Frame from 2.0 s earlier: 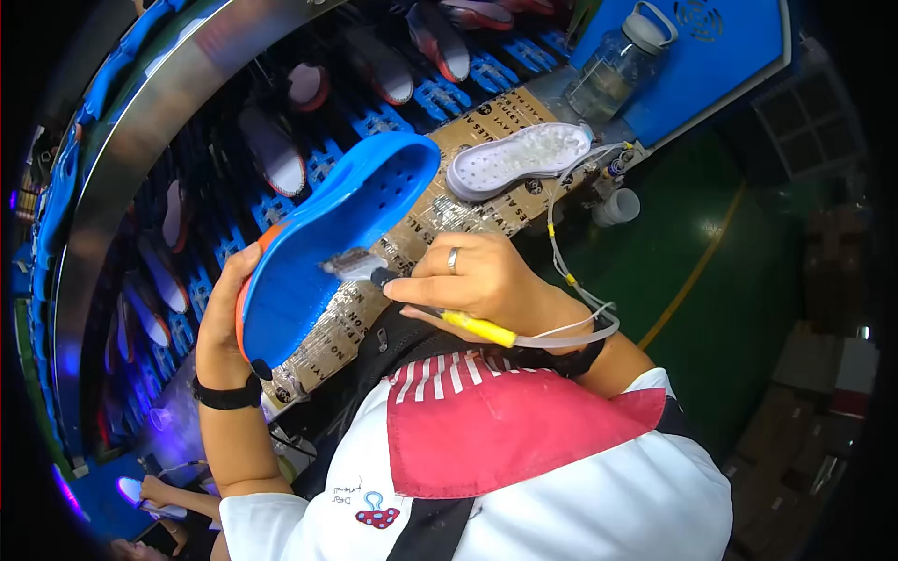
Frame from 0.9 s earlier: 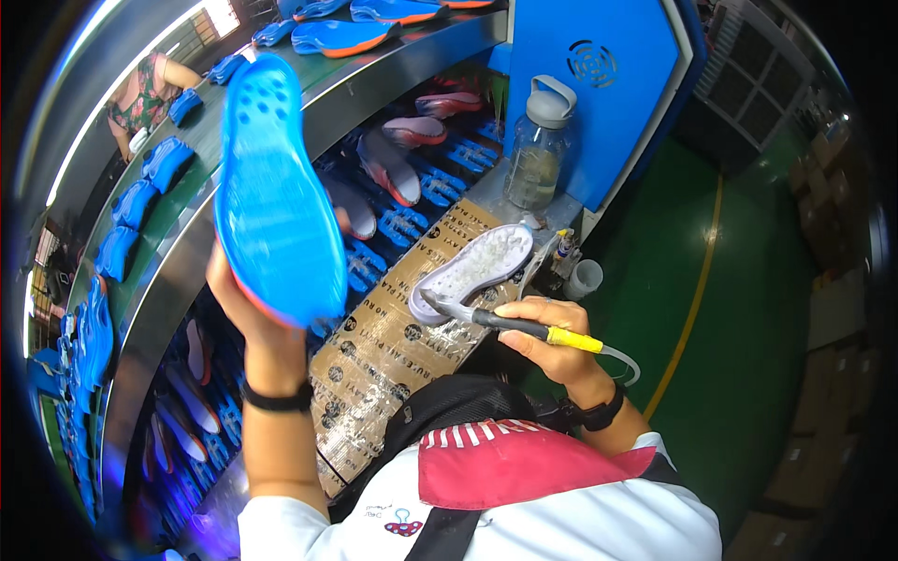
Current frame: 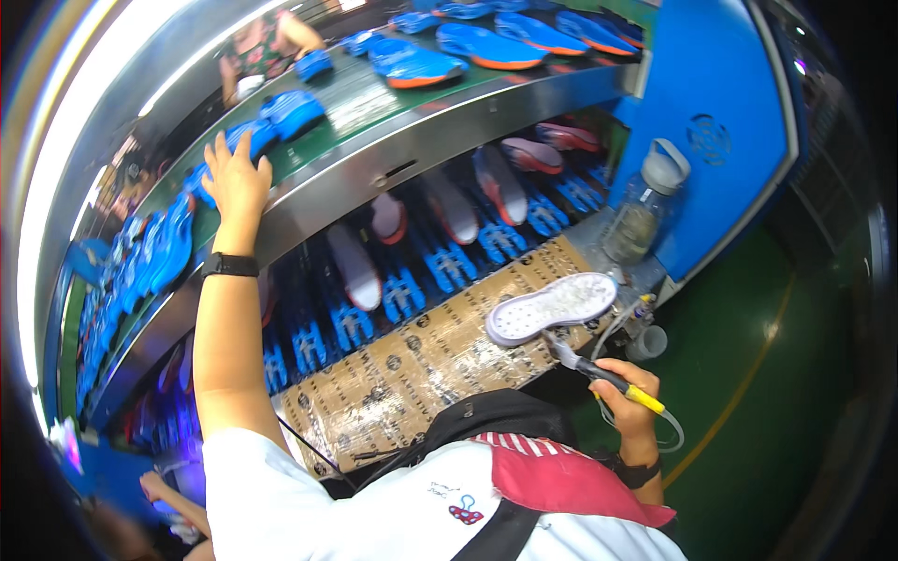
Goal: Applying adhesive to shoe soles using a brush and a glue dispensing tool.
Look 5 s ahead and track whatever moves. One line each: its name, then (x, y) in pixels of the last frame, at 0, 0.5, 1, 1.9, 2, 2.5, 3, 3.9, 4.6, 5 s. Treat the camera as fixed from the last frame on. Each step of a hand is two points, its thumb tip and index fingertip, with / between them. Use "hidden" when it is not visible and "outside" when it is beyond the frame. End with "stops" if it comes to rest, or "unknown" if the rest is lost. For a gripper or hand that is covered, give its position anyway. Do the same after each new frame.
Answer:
glue brush with black and yellow handle: (603, 374) (549, 360) (543, 370) (534, 386) (539, 389) (551, 390) (571, 390) (589, 388) (604, 376) (467, 394)
blue and orange shoe sole: (175, 238) (178, 230) (175, 214) (148, 248) (150, 244) (145, 258) hidden hidden hidden hidden
blue and orange shoe sole: (250, 139) (250, 139) (250, 139) (250, 139) (250, 139) (260, 127) (209, 166) (221, 169) stops
blue and orange shoe sole: (292, 112) (292, 112) (292, 112) (292, 112) (292, 112) (292, 112) (292, 112) (291, 195) (460, 302) (421, 323)
left hand: (261, 163)/(245, 132) (190, 252)/(173, 240) (197, 224)/(191, 214) (149, 275)/(144, 262) (148, 270)/(143, 259) (274, 151)/(276, 119) (208, 196)/(213, 171) (195, 252)/(206, 232) (426, 332)/(482, 317) unknown
right hand: (593, 386)/(598, 366) (541, 372)/(542, 352) (532, 378)/(536, 358) (524, 396)/(528, 376) (528, 398)/(531, 378) (539, 399)/(543, 378) (559, 397)/(564, 376) (577, 397)/(583, 376) (587, 376)/(589, 359) (467, 382)/(467, 360)

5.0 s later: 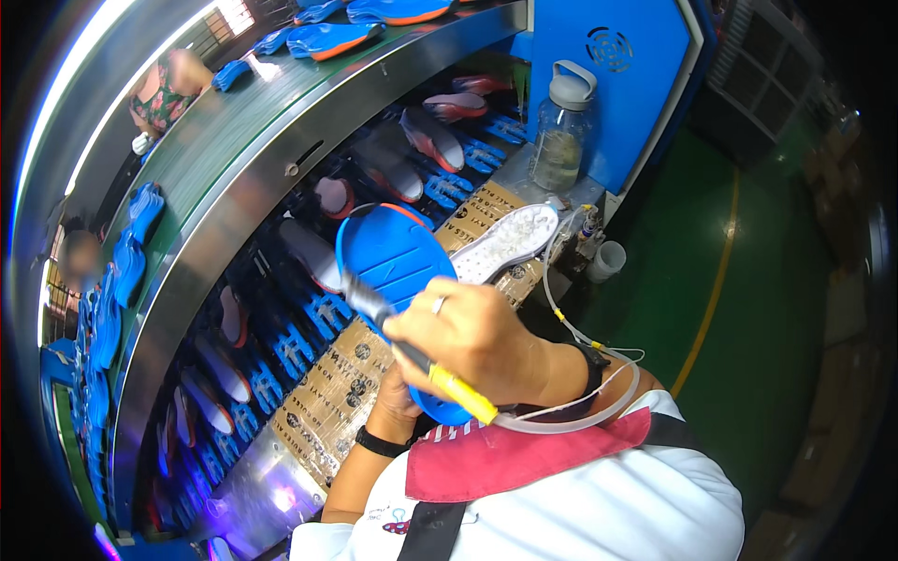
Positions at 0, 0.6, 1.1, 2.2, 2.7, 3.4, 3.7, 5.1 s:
glue brush with black and yellow handle: (415, 353) (372, 417) (350, 432) (383, 451) (383, 443) (419, 409) (419, 396) (315, 446)
blue and orange shoe sole: (362, 299) (325, 339) (267, 343) (346, 331) (377, 377) (339, 347) (358, 379) (293, 308)
right hand: (413, 342)/(404, 320) (356, 420)/(339, 409) (347, 441)/(325, 423) (380, 467)/(364, 452) (387, 459)/(372, 445) (422, 427)/(403, 413) (418, 412)/(403, 393) (310, 427)/(297, 413)

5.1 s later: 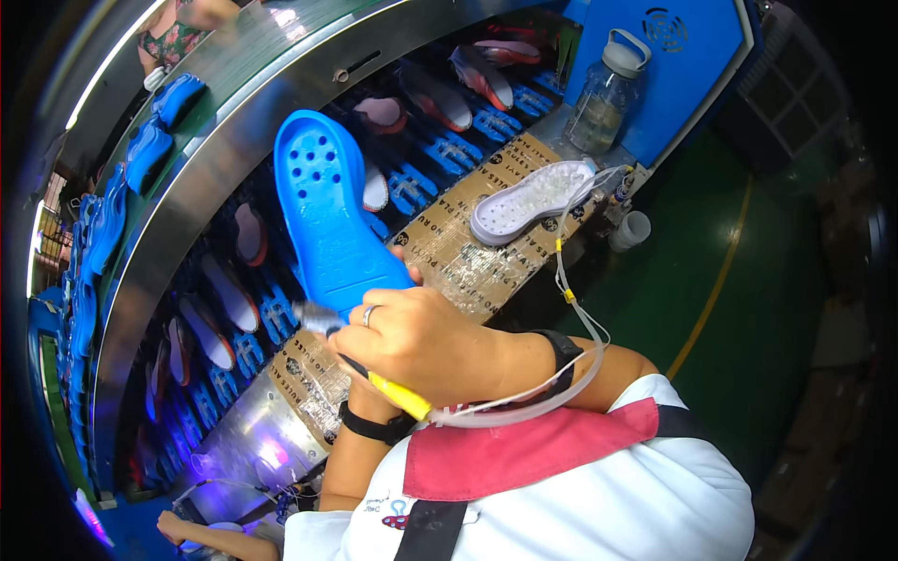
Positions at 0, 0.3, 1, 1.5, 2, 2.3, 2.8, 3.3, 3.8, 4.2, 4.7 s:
glue brush with black and yellow handle: (362, 367) (368, 378) (406, 402) (419, 382) (434, 408) (442, 401) (456, 393) (480, 308) (597, 278) (638, 280) (619, 279)
blue and orange shoe sole: (178, 98) (178, 98) (178, 98) (178, 98) (178, 98) (178, 98) (178, 98) (178, 98) (178, 98) (178, 98) (190, 52)
blue and orange shoe sole: (334, 224) (322, 231) (257, 268) (266, 276) (415, 296) (420, 324) (396, 336) (407, 311) (393, 119) outside outside
left hand: (313, 315)/(355, 254) (295, 332)/(344, 250) (242, 351)/(285, 252) (228, 360)/(285, 255) (308, 299)/(362, 277) (339, 302)/(384, 288) (322, 310)/(363, 301) (326, 323)/(365, 302) (296, 169)/(383, 125) outside/(322, 1) (191, 97)/(189, 75)
right hand: (356, 345)/(346, 325) (365, 369)/(355, 345) (402, 430)/(373, 403) (416, 416)/(392, 388) (433, 421)/(409, 412) (443, 412)/(422, 404) (452, 408)/(435, 396) (467, 326)/(460, 299) (580, 297)/(582, 266) (625, 291)/(628, 266) (605, 291)/(607, 264)

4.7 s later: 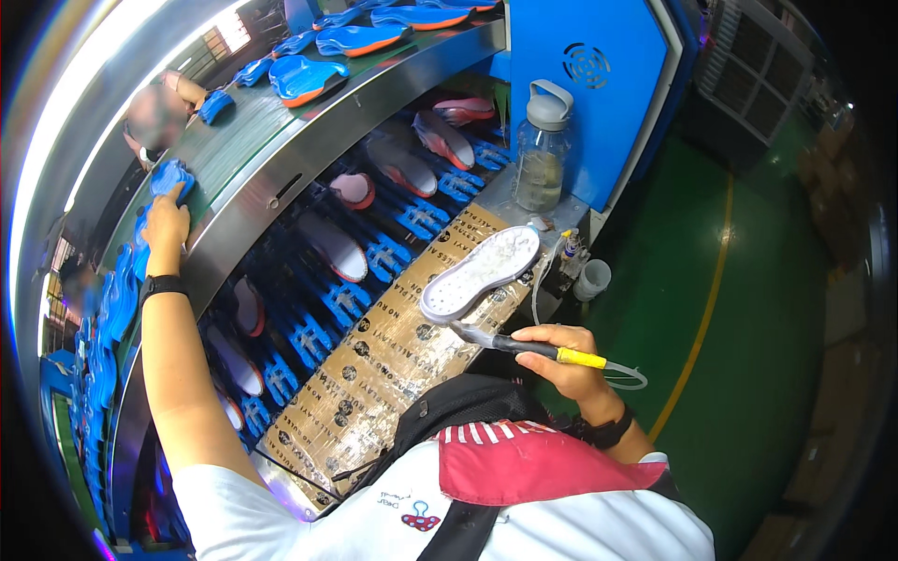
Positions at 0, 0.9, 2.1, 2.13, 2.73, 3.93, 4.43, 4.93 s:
glue brush with black and yellow handle: (530, 348) (529, 326) (411, 406) (406, 393) (394, 436) (408, 439) (429, 409) (442, 390)
blue and orange shoe sole: (171, 184) (224, 238) (345, 326) (340, 328) (277, 345) (397, 368) (387, 375) (349, 374)
left hand: (181, 204)/(177, 183) (216, 283)/(258, 229) (356, 376)/(381, 346) (349, 379)/(376, 346) (282, 375)/(331, 324) (361, 363)/(382, 372) (351, 374)/(371, 388) (297, 388)/(330, 362)
right hand: (518, 360)/(518, 336) (519, 335)/(516, 317) (391, 405)/(378, 387) (391, 396)/(381, 375) (386, 450)/(366, 421) (410, 458)/(394, 441) (431, 434)/(410, 414) (442, 411)/(427, 388)

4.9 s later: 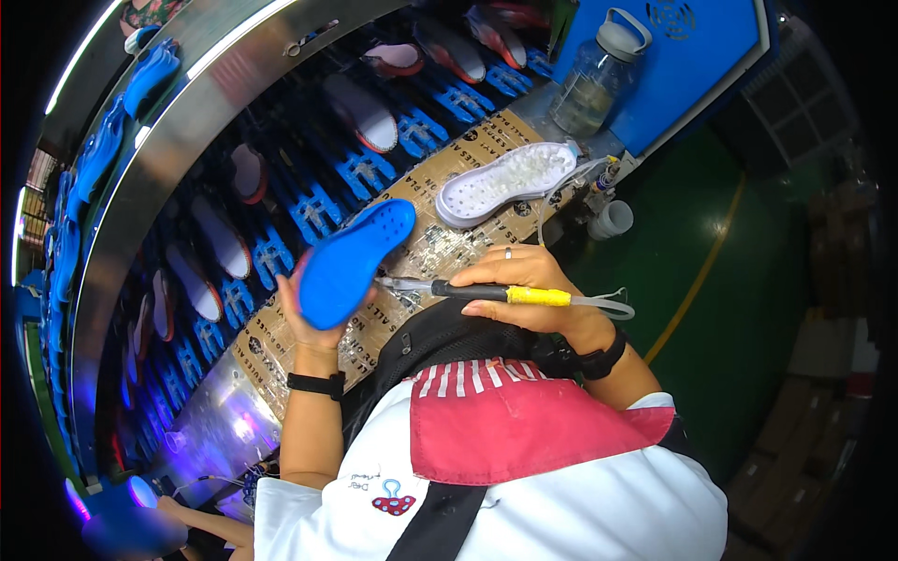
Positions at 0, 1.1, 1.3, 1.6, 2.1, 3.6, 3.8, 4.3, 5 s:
glue brush with black and yellow handle: (474, 290) (350, 297) (373, 277) (355, 337) (365, 374) (408, 386) (421, 404) (435, 394) (424, 382)
blue and orange shoe sole: (351, 262) (350, 171) (327, 194) (306, 191) (265, 204) (337, 212) (355, 212) (409, 279) (369, 299)
left hand: (285, 275)/(327, 248) (306, 273)/(346, 230) (285, 278)/(326, 230) (265, 290)/(331, 215) (229, 297)/(283, 203) (224, 306)/(299, 214) (237, 294)/(301, 221) (293, 274)/(344, 261) (272, 293)/(318, 281)
right hand: (468, 315)/(458, 285) (340, 284)/(357, 274) (349, 280)/(355, 255) (333, 351)/(329, 322) (354, 395)/(340, 365) (410, 391)/(388, 372) (420, 408)/(413, 394) (430, 406)/(412, 397) (422, 402)/(409, 387)

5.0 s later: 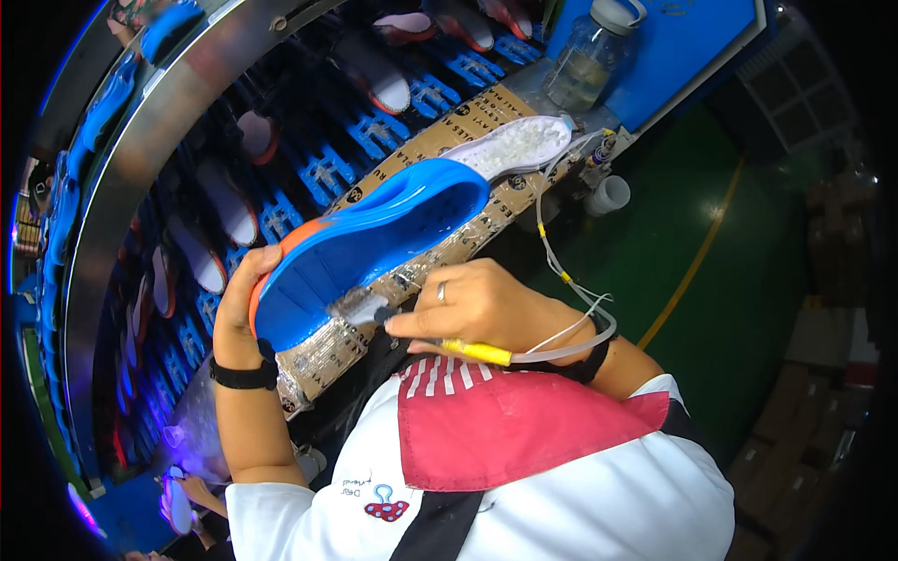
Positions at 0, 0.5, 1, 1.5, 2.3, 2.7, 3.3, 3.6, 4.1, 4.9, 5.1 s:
glue brush with black and yellow handle: (421, 331) (505, 216) (605, 225) (605, 228) (579, 223) (595, 208) (369, 280) (369, 282) (309, 397) (291, 387) (312, 397)
blue and orange shoe sole: (171, 31) (171, 31) (171, 31) (171, 31) (175, 60) (244, 114) (358, 205) (318, 231) (204, 262) (169, 245) (258, 227)
blue and orange shoe sole: (368, 250) (399, 229) outside outside outside outside outside outside hidden hidden hidden
left hand: (272, 246)/(317, 238) (314, 251)/(368, 224) outside outside (145, 102)/(188, 51) (222, 152)/(312, 104) (356, 275)/(394, 245) (313, 303)/(358, 261) (216, 335)/(285, 268) (170, 315)/(238, 259) (208, 292)/(254, 271)
right hand: (419, 353)/(405, 335) (484, 228)/(483, 206) (587, 242)/(597, 212) (591, 239)/(597, 212) (563, 237)/(564, 212) (581, 219)/(582, 198) (370, 270)/(357, 244) (345, 302)/(338, 269) (301, 414)/(275, 391) (290, 419)/(266, 389) (309, 421)/(293, 397)

